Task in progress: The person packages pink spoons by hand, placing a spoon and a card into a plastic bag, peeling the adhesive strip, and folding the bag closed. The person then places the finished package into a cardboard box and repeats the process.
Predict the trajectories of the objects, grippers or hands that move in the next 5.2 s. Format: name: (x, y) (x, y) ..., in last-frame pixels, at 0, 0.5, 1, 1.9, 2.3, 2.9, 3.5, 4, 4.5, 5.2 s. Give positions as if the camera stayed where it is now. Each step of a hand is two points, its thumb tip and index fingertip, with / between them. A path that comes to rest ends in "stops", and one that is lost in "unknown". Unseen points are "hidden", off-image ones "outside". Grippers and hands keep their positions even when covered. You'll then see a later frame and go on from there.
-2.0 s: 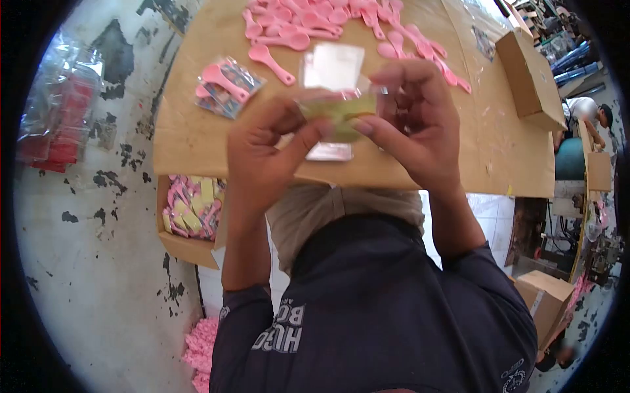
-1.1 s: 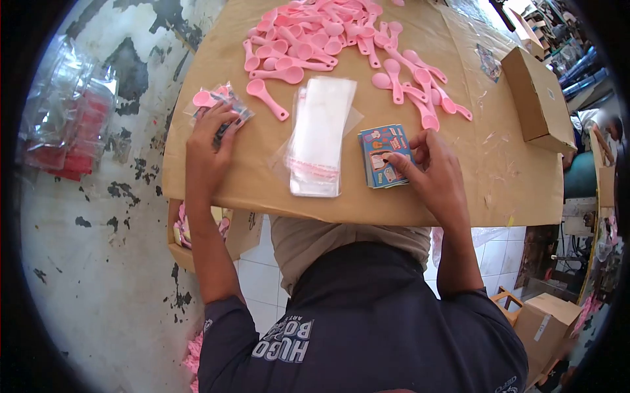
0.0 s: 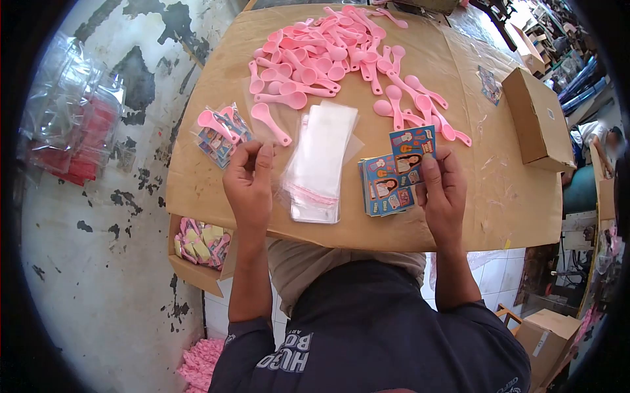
blue picture card with yellow back: (413, 153) (349, 190) (350, 178) (316, 157) (308, 180) (278, 187) (266, 165) (243, 178) (206, 182) (287, 174)
clear plastic bag: (273, 152) (270, 163) (271, 162) (315, 161) (305, 176) (283, 189) (276, 175) (251, 184) (216, 185) (299, 184)
pink plastic spoon: (396, 105) (396, 105) (396, 105) (396, 105) (396, 105) (396, 105) (396, 105) (395, 102) (358, 153) (280, 176)
left hand: (270, 146)/(268, 141) (277, 158)/(281, 140) (282, 160)/(284, 130) (328, 169)/(330, 137) (290, 165)/(275, 115) (247, 174)/(233, 122) (252, 150)/(265, 119) (220, 165)/(235, 134) (179, 179)/(187, 148) (249, 159)/(275, 125)
right hand: (430, 155)/(423, 161) (367, 193)/(368, 184) (366, 186)/(365, 179) (352, 171)/(357, 158) (336, 179)/(332, 172) (312, 195)/(325, 187) (336, 200)/(333, 198) (390, 116)/(399, 101) (386, 170)/(383, 161) (329, 201)/(344, 184)

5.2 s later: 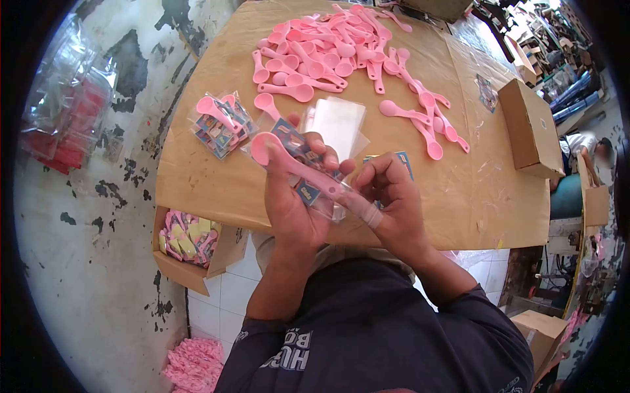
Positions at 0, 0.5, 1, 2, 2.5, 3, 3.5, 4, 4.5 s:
blue picture card with yellow back: (303, 165) (305, 165) (348, 201) (368, 230) (372, 233) (371, 214) (379, 216) (380, 216) (372, 201)
clear plastic bag: (315, 177) (318, 187) (375, 219) (373, 217) (373, 227) (377, 210) (379, 213) (380, 213) (372, 199)
pink plastic spoon: (293, 167) (295, 162) (362, 202) (386, 211) (392, 215) (380, 194) (386, 193) (380, 191) (371, 183)
left hand: (264, 146)/(292, 114) (286, 145)/(310, 120) (308, 176)/(360, 154) (389, 216)/(384, 168) (401, 226)/(398, 188) (393, 204)/(393, 188) (383, 197)/(382, 177) (355, 199)/(372, 195) (358, 201)/(357, 166)
right hand: (344, 195)/(358, 178) (382, 220)/(381, 211) (380, 228)/(376, 208) (415, 183)/(422, 172) (490, 168)/(496, 161) (446, 204)/(437, 194) (423, 194)/(413, 185) (421, 190)/(411, 192) (392, 191)/(403, 157)

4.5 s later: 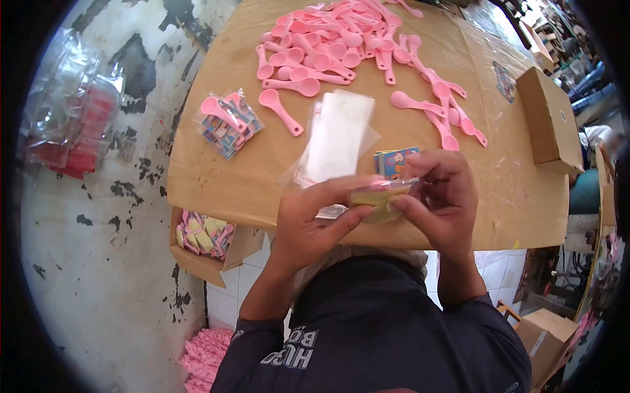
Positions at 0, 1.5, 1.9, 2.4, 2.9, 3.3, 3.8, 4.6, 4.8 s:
blue picture card with yellow back: (380, 201) (213, 149) stops
clear plastic bag: (380, 199) (213, 149) stops
pink plastic spoon: (378, 184) (209, 147) stops
blue picture card with yellow back: (398, 163) (443, 163) (426, 162) (393, 171) (378, 167) (376, 168) (349, 161) (362, 183) (350, 172)
clear plastic bag: (337, 138) (328, 144) (303, 161) (272, 160) (306, 154) (335, 152) (344, 160) (365, 187) (360, 182)
left hand: (363, 205)/(361, 168) (316, 143)/(303, 147) (293, 148)/(293, 147) (273, 159)/(272, 140) (312, 154)/(311, 131) (350, 159)/(351, 138) (364, 173)/(360, 147) (327, 152)/(324, 92) (350, 153)/(353, 107)
right hand: (398, 196)/(410, 159) (451, 162)/(448, 164) (439, 169)/(437, 172) (410, 184)/(408, 170) (394, 178)/(391, 168) (403, 179)/(400, 164) (395, 175)/(393, 159) (382, 195)/(388, 191) (378, 188)/(390, 182)

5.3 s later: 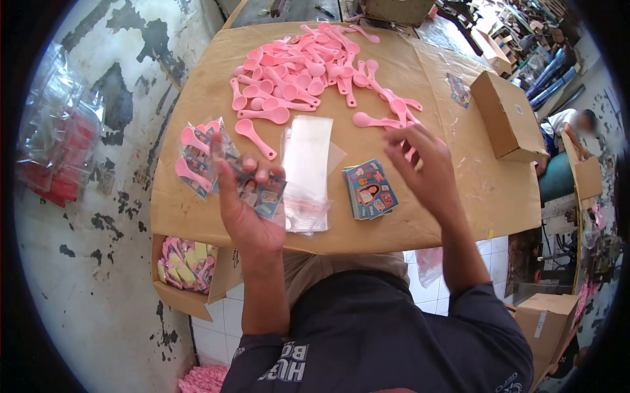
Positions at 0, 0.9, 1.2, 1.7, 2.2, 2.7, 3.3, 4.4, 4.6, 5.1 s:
blue picture card with yellow back: (251, 187) (214, 188) (249, 178) (301, 177) (278, 171) (302, 186) (336, 206) (353, 227) (342, 217) (338, 201)
clear plastic bag: (264, 194) (227, 193) (261, 183) (314, 187) (293, 184) (317, 207) (336, 196) (355, 215) (343, 211) (338, 197)
pink plastic spoon: (375, 121) (342, 194) (331, 202) (305, 179) (270, 166) (301, 180) (330, 176) (359, 204) (344, 193) (337, 180)
left hand: (218, 162)/(223, 130) (172, 185)/(182, 152) (205, 170)/(221, 128) (250, 156)/(273, 123) (247, 150)/(264, 123) (281, 149)/(311, 133) (333, 187)/(330, 161) (357, 211)/(347, 165) (348, 203)/(340, 167) (332, 184)/(333, 171)
right hand: (393, 149)/(391, 138) (375, 198)/(361, 191) (366, 205)/(352, 199) (354, 202)/(353, 184) (384, 209)/(380, 188) (346, 185)/(324, 175) (346, 202)/(349, 157) (404, 141)/(408, 133) (469, 121)/(471, 115) (363, 182)/(357, 172)

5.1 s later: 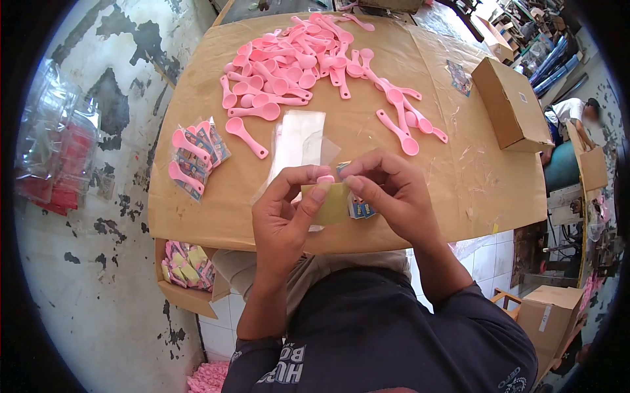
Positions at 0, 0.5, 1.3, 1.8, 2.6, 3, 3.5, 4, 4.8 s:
blue picture card with yellow back: (327, 203) (334, 218) (331, 212) (253, 185) (177, 195) stops
clear plastic bag: (327, 199) (334, 213) (331, 210) (253, 185) (177, 195) stops
pink plastic spoon: (325, 181) (327, 186) (326, 184) (248, 182) (173, 191) stops
blue picture card with yellow back: (359, 199) (359, 199) (359, 199) (359, 199) (363, 185) (371, 176) (372, 167) (284, 218) (297, 197)
clear plastic bag: hidden hidden hidden (294, 173) (294, 173) (295, 172) (287, 171) (205, 169) (249, 180)
left hand: (320, 185)/(322, 170) (304, 192)/(309, 181) (303, 188)/(289, 155) (245, 202)/(242, 176) (251, 173)/(243, 171) (282, 169)/(271, 172) (264, 175)/(262, 170) (208, 176)/(213, 171) (254, 175)/(256, 154)
right hand: (353, 183)/(347, 171) (363, 184)/(350, 185) (353, 194)/(359, 156) (341, 188)/(347, 163) (366, 189)/(389, 175) (383, 178)/(399, 177) (375, 174)/(365, 165) (299, 219)/(308, 214) (311, 203)/(312, 196)

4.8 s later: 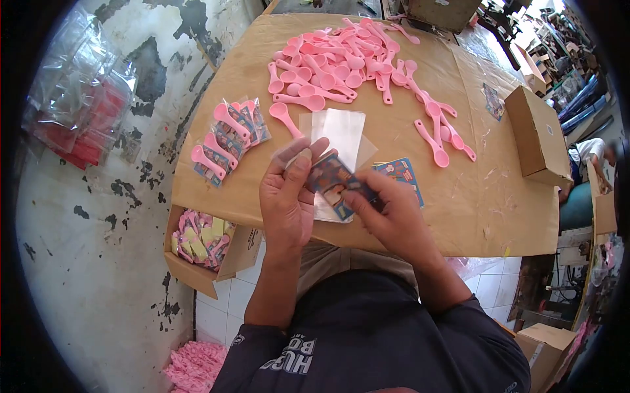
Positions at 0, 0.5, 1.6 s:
blue picture card with yellow back: (337, 184) (332, 157) (350, 203)
clear plastic bag: (298, 157) (332, 156) (363, 215)
left hand: (300, 156)/(304, 137) (328, 158)/(334, 141) (356, 192)/(350, 130)
right hand: (349, 192)/(350, 186) (360, 175)/(361, 166) (371, 216)/(391, 221)

